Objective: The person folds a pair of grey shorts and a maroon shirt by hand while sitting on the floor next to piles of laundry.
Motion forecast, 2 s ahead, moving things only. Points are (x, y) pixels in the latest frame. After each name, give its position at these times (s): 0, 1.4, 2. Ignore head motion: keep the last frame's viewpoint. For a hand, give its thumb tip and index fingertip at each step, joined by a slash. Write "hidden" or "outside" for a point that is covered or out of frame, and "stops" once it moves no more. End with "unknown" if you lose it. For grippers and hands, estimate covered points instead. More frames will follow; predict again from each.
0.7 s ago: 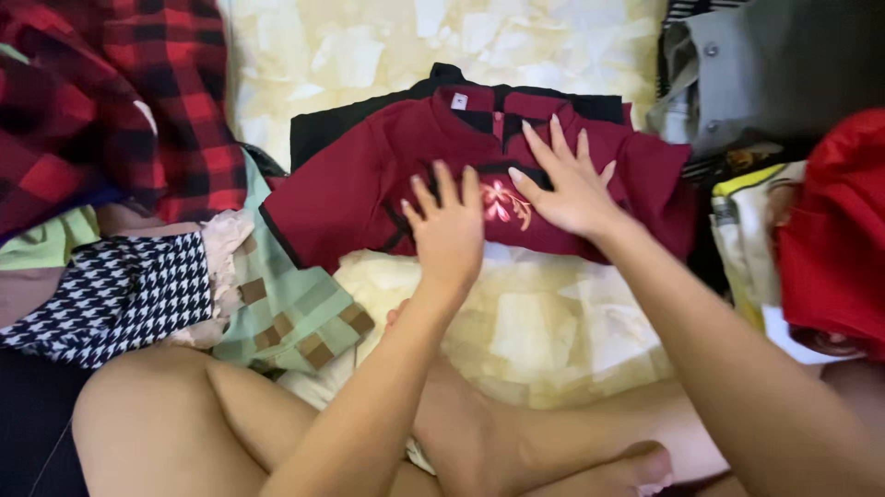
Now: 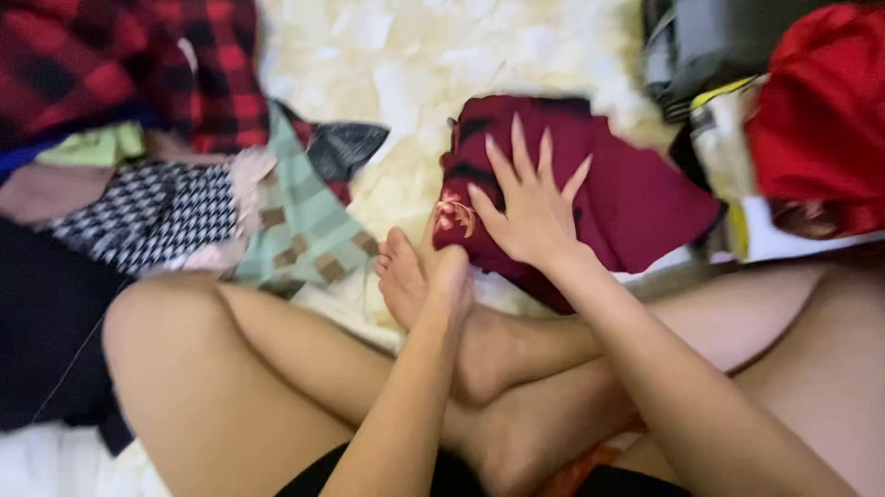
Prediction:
maroon shirt with black trim and flower embroidery: (553, 186) (518, 196) (515, 191)
left hand: (465, 264)/(415, 246) (540, 298)/(571, 228) (565, 318)/(580, 249)
right hand: (478, 190)/(494, 135) (566, 263)/(576, 230) (553, 185)/(569, 135)

